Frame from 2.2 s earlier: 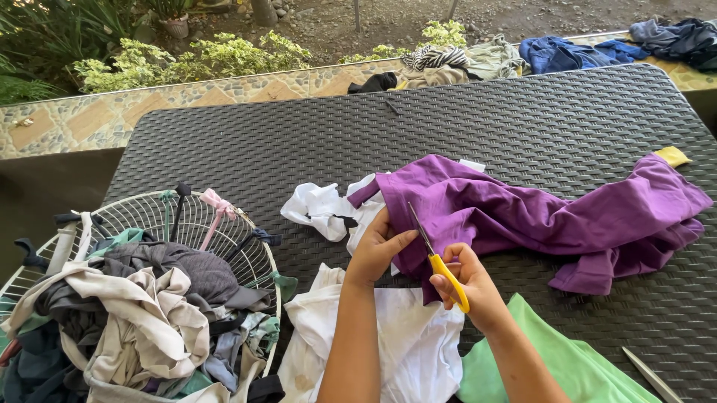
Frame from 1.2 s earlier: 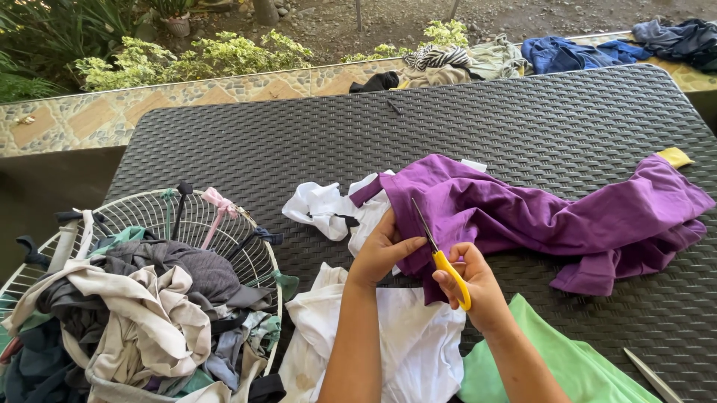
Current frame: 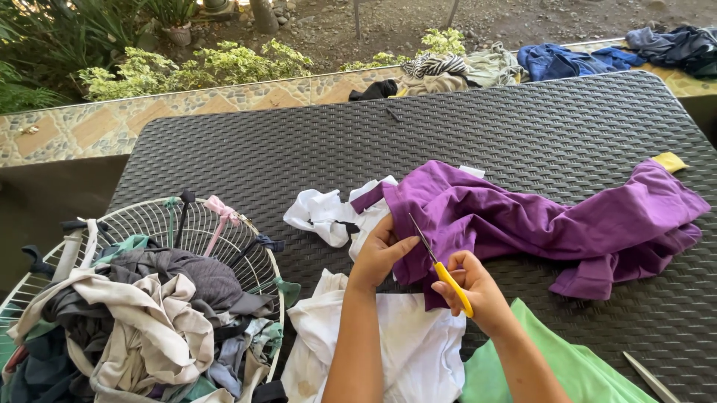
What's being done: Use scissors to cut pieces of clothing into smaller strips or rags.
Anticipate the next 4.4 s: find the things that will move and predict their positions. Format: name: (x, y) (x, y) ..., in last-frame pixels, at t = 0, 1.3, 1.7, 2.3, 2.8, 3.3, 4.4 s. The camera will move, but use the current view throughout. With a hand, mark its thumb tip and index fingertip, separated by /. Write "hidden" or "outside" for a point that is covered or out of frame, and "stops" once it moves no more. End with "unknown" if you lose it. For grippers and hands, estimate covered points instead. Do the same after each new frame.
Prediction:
yellow-handled scissors: (440, 269) (441, 275) (443, 271) (439, 286) (446, 274) stops
left hand: (414, 240)/(413, 213) (416, 239)/(415, 213) (424, 249)/(420, 212) (393, 219)/(408, 230) (412, 243)/(414, 215) (416, 249)/(418, 215) (420, 251)/(422, 217)
right hand: (435, 286)/(447, 271) (435, 293)/(452, 282) (438, 288)/(453, 278) (435, 308)/(449, 291) (441, 291)/(455, 277) (442, 290)/(451, 278) (438, 288)/(448, 271)

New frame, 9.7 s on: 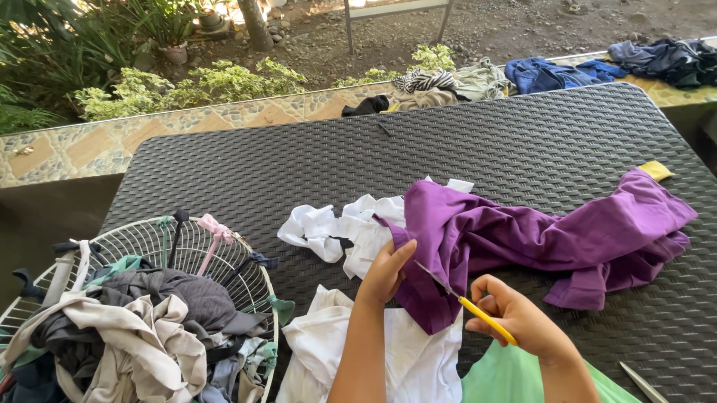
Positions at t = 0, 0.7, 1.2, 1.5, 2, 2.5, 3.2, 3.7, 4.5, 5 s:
yellow-handled scissors: (464, 302) (454, 290) (447, 287) (445, 285) (441, 285) (446, 284) (444, 284) (443, 282) stops
purple fabric strip: (406, 257) (408, 249) (409, 247) (410, 245) (411, 248) (415, 249) (412, 246) (412, 246) (406, 245) (405, 243)
left hand: (412, 248)/(419, 235) (419, 258)/(418, 233) (418, 256)/(417, 227) (420, 258)/(420, 227) (420, 264)/(420, 228) (428, 271)/(423, 224) (423, 257)/(420, 229) (424, 262)/(420, 226) (419, 261)/(415, 221) (414, 254)/(408, 215)
right hand: (470, 323)/(477, 303) (453, 309)/(464, 295) (445, 302)/(455, 294) (442, 300)/(446, 291) (441, 299)/(445, 289) (442, 298)/(453, 288) (439, 301)/(451, 289) (440, 298)/(453, 289) (437, 297)/(450, 287) (437, 295)/(449, 282)

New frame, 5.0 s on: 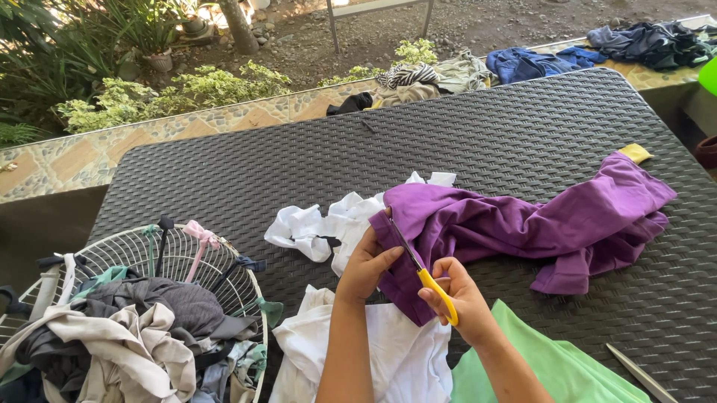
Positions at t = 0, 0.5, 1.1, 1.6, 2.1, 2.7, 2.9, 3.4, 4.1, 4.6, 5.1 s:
yellow-handled scissors: (425, 274) (422, 275) (422, 273) (423, 271) (424, 269) (448, 251) (455, 248) (446, 251) (501, 233) (475, 243) (465, 257)
purple fabric strip: (389, 240) (390, 244) (390, 245) (396, 249) (395, 251) (386, 243) (399, 264) (322, 240) (297, 263) stops
left hand: (398, 251)/(391, 212) (401, 258)/(393, 212) (401, 264)/(394, 214) (407, 271)/(409, 225) (406, 274)/(413, 230) (389, 260)/(388, 243) (408, 311)/(405, 265) (306, 245)/(309, 230) (391, 230)/(396, 222) (377, 241)/(383, 232) (382, 242)/(397, 242)
right hand: (422, 289)/(435, 276) (420, 291)/(430, 277) (420, 286)/(430, 273) (424, 285)/(428, 270) (425, 284)/(432, 271) (433, 266)/(451, 250) (441, 264)/(459, 248) (441, 277)/(458, 242) (475, 255)/(492, 225) (466, 267)/(477, 236) (462, 282)/(469, 248)

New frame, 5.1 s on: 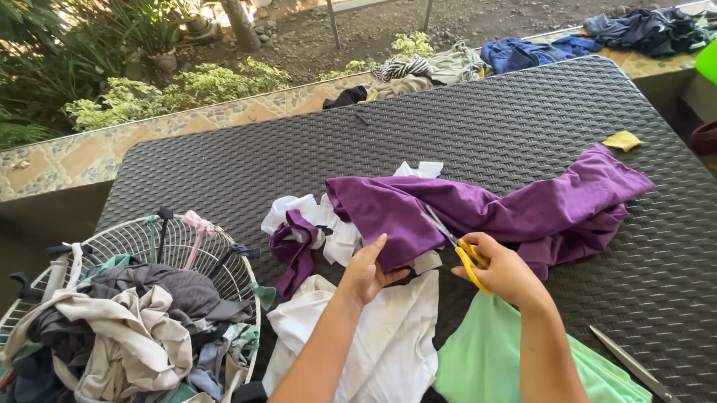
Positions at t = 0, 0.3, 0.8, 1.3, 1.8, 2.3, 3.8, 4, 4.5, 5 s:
yellow-handled scissors: (460, 249) (450, 274) (449, 274) (436, 267) (437, 268) (437, 267) (436, 267) (436, 266) (435, 264) (428, 272)
left hand: (380, 234)/(395, 235) (379, 222)/(391, 220) (387, 224)/(395, 219) (391, 233)/(394, 214) (413, 237)/(409, 215) (413, 231)/(413, 215) (419, 234)/(417, 211) (416, 232)/(414, 210) (416, 238)/(415, 212) (384, 221)/(381, 229)
right hand: (457, 272)/(465, 240) (455, 294)/(443, 270) (452, 295)/(444, 284) (434, 282)/(427, 269) (439, 287)/(427, 272) (436, 286)/(430, 268) (435, 288)/(424, 270) (437, 280)/(427, 269) (435, 279)/(426, 268) (426, 291)/(423, 273)

